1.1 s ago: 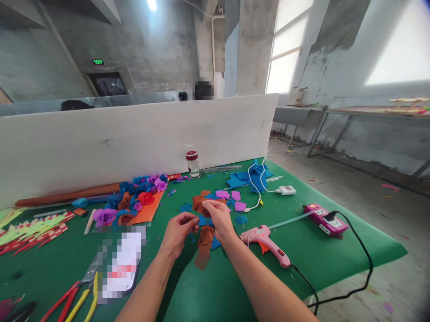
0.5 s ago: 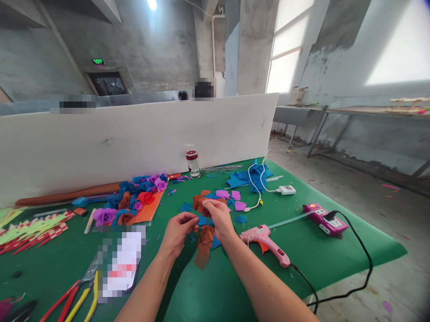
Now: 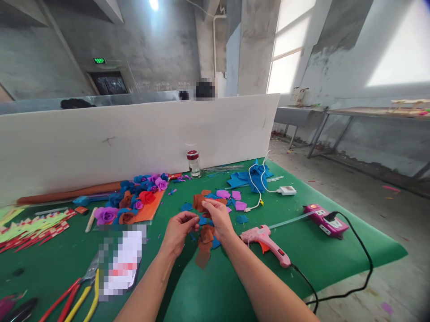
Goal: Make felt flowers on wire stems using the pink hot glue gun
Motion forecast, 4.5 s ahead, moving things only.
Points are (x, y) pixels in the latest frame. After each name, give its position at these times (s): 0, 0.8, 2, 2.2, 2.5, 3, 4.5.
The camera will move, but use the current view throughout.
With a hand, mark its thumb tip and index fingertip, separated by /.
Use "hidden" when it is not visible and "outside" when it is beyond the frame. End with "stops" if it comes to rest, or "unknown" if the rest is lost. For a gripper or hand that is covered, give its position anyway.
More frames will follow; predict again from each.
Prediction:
brown felt petal rolled into a bud: (200, 203) (192, 202) (189, 204) (189, 204) stops
left hand: (201, 218)/(198, 219) (186, 209)/(187, 209) (188, 211)/(191, 211) (189, 211)/(190, 212) (188, 212)/(188, 211) (188, 211)/(189, 213) (187, 212)/(186, 212)
right hand: (202, 202)/(200, 206) (190, 213)/(192, 219) (187, 216)/(189, 221) stops

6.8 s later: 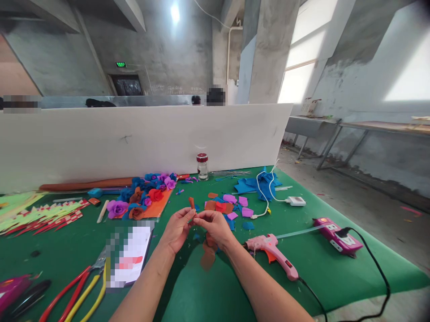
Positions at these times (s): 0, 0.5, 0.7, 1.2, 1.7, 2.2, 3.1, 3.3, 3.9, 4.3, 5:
left hand: (196, 210)/(195, 211) (196, 210)/(198, 210) (197, 212)/(198, 211) (197, 213)/(197, 216) (197, 212)/(196, 206) (199, 212)/(199, 211) (201, 214)/(198, 207) (198, 212)/(198, 210) (197, 217)/(200, 218) (198, 221)/(199, 224) (195, 213)/(194, 213)
right hand: (194, 219)/(194, 219) (195, 218)/(195, 218) (195, 219)/(195, 220) (194, 222)/(194, 221) (198, 214)/(196, 215) (197, 216)/(194, 215) (197, 215)/(195, 216) (196, 217)/(194, 219) (195, 225)/(194, 227) (196, 229)/(194, 232) (202, 210)/(202, 204)

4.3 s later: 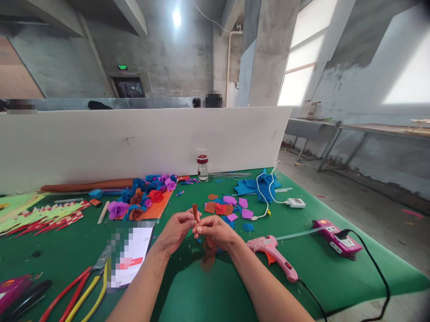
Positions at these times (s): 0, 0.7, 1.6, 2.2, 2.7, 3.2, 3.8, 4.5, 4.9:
brown felt petal rolled into a bud: (196, 211) (193, 212) (200, 214) (201, 216) (189, 207) (189, 202) (186, 205) (198, 216) (203, 218)
left hand: (198, 221)/(200, 225) (195, 214)/(195, 214) (200, 218)/(202, 216) (201, 217)/(203, 216) (195, 211)/(194, 212) (195, 212)/(195, 206) (193, 213)/(194, 210) (199, 218)/(202, 217) (200, 218)/(202, 206)
right hand: (196, 230)/(194, 232) (203, 211)/(202, 205) (198, 218)/(195, 212) (199, 218)/(195, 215) (209, 205)/(204, 210) (198, 216)/(196, 217) (195, 221)/(194, 223) (199, 217)/(195, 216) (203, 214)/(197, 215)

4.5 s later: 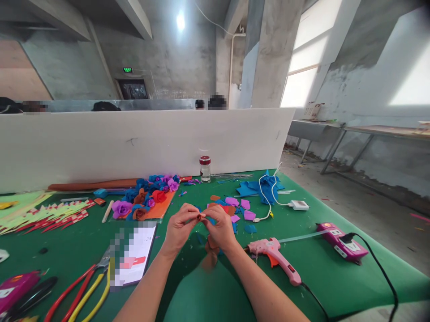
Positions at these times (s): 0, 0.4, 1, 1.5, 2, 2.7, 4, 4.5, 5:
brown felt petal rolled into a bud: (201, 216) (206, 218) (206, 212) (209, 203) (205, 203) (197, 208) (203, 203) stops
left hand: (201, 218)/(205, 217) (203, 218)/(204, 206) (197, 212)/(198, 212) (198, 212)/(199, 206) (194, 209)/(194, 212) (202, 214)/(201, 213) (197, 207)/(196, 207) (135, 240)/(141, 245) (149, 243)/(146, 251)

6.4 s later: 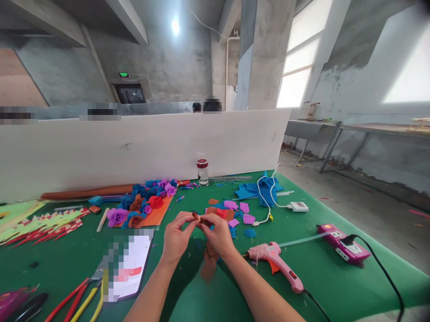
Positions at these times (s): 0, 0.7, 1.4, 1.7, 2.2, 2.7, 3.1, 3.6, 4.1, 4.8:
brown felt petal rolled into a bud: (196, 216) (189, 212) (193, 214) (194, 213) (192, 213) (199, 218) (199, 218) (200, 219) (199, 217) (202, 222)
flat brown felt petal: (212, 249) (212, 249) (212, 248) (212, 248) (212, 244) (204, 230) (206, 230) (205, 229) (206, 228) (210, 253)
left hand: (199, 220)/(199, 222) (191, 217)/(194, 216) (194, 220)/(194, 221) (195, 220)/(195, 220) (197, 223)/(197, 219) (207, 229)/(207, 233) (204, 227)/(204, 235) (203, 225)/(202, 237) (205, 227)/(205, 227) (212, 240)/(209, 238)
right hand: (199, 223)/(195, 219) (229, 199)/(226, 198) (217, 245)/(217, 241) (218, 243)/(217, 241) (220, 233)/(218, 235) (209, 230)/(211, 232) (211, 231)/(211, 231) (208, 229)/(211, 229) (207, 228)/(216, 229) (263, 215)/(265, 219)

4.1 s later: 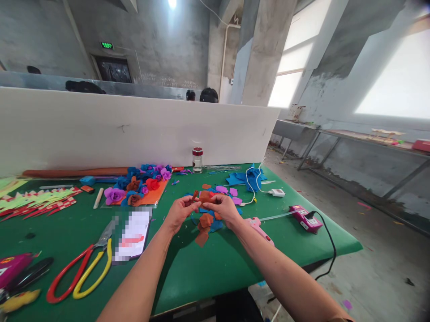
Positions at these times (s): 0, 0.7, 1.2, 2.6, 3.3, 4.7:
brown felt petal rolled into a bud: (196, 195) (198, 199) (209, 220) hidden hidden hidden
flat brown felt petal: (205, 199) (207, 218) (207, 231) (209, 238) stops
pink hot glue gun: (256, 225) (256, 225) (256, 226) (247, 239) (235, 240) (233, 240)
left hand: (201, 202)/(201, 204) (206, 213)/(203, 213) (214, 234)/(209, 233) (212, 239)/(209, 236) stops
right hand: (203, 204)/(209, 206) (249, 195)/(250, 199) (258, 230)/(266, 236) (248, 250)/(247, 249) (239, 254)/(234, 247) (239, 253)/(234, 245)

